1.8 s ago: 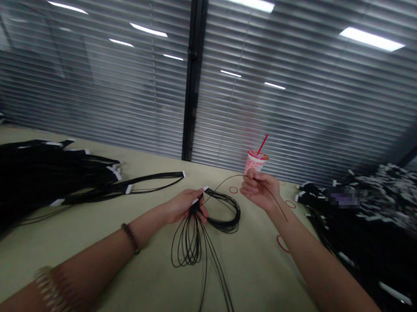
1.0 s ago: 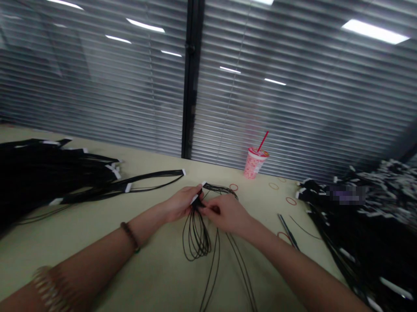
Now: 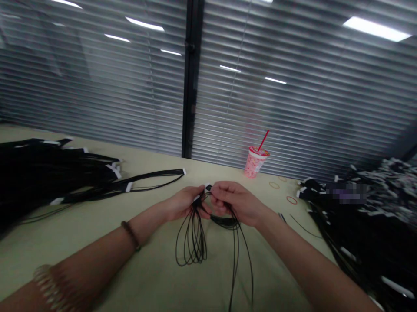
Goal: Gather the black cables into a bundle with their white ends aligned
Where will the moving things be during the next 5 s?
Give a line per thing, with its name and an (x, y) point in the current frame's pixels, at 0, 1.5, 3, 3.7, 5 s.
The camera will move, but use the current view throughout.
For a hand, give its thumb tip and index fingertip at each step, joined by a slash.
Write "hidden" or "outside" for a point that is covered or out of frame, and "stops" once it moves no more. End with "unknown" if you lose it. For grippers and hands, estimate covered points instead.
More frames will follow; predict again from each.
right hand: (213, 192)/(216, 202) (243, 172)/(243, 184) (289, 142)/(282, 141) (209, 204)/(210, 206) (211, 199)/(210, 203)

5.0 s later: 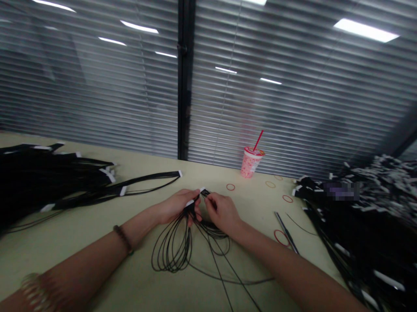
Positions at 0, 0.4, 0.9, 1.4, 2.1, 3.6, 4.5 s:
left hand: (202, 190)/(199, 203) (203, 191)/(200, 205) (203, 191)/(201, 205) (204, 192)/(203, 206) (205, 196)/(204, 214) (202, 190)/(205, 206) (201, 189)/(199, 203)
right hand: (207, 200)/(206, 204) (207, 200)/(206, 204) (207, 201)/(206, 204) (207, 200)/(206, 202) (206, 203)/(205, 205) (208, 197)/(202, 193) (264, 146)/(260, 151)

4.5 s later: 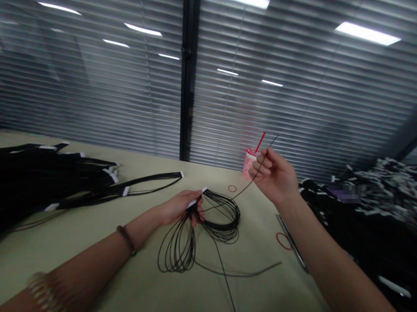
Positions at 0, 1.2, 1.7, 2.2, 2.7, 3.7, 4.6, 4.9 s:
looped black cable bundle with white ends: (197, 224) (196, 223) (196, 223) (193, 223) (193, 224) (193, 223) (191, 225) (188, 226)
right hand: (267, 149)/(263, 153) (272, 151)/(272, 156) (255, 157)/(254, 162) (207, 210)/(209, 214) (206, 211)/(208, 215) (207, 209)/(208, 213) stops

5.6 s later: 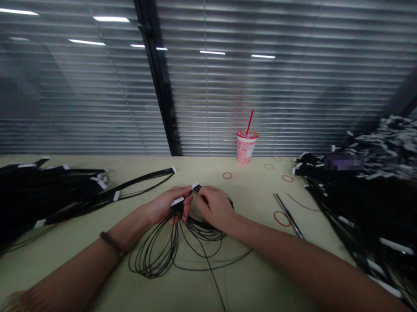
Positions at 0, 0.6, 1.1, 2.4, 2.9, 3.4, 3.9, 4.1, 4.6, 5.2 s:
right hand: (199, 197)/(200, 203) (198, 198)/(198, 204) (197, 198)/(198, 204) (249, 147)/(251, 150) (261, 137)/(261, 141) (237, 142)/(236, 147) (266, 128)/(267, 132) (265, 128)/(267, 133) (261, 130)/(262, 134) (252, 134)/(251, 138)

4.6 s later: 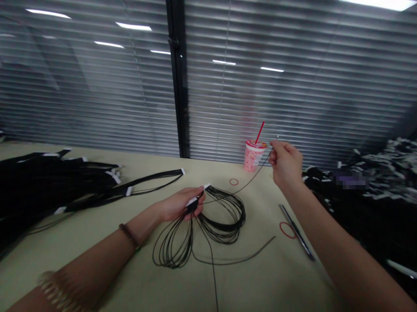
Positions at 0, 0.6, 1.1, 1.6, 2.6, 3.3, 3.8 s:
left hand: (203, 188)/(202, 202) (206, 189)/(203, 205) (205, 187)/(202, 202) (205, 189)/(204, 202) (205, 189)/(204, 203) (207, 191)/(206, 207) (207, 193)/(205, 211)
right hand: (273, 142)/(274, 146) (265, 144)/(264, 148) (226, 176)/(224, 182) (210, 196)/(206, 203) stops

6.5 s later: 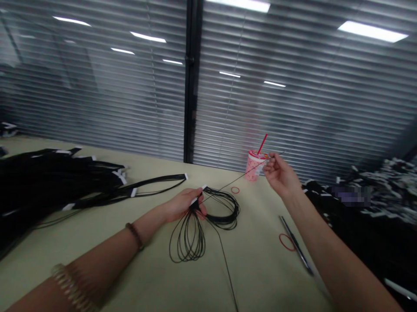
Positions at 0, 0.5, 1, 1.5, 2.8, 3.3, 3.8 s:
looped black cable bundle with white ends: (201, 219) (193, 224) (192, 226) (193, 225) (193, 218) stops
left hand: (204, 189)/(202, 202) (205, 193)/(201, 205) (208, 195)/(202, 208) (207, 196)/(205, 210) (203, 190)/(199, 201) stops
right hand: (276, 155)/(274, 154) (210, 206)/(210, 212) (210, 207)/(208, 213) (211, 206)/(210, 213) (216, 207)/(218, 210) (219, 207)/(222, 201) (221, 208)/(214, 209)

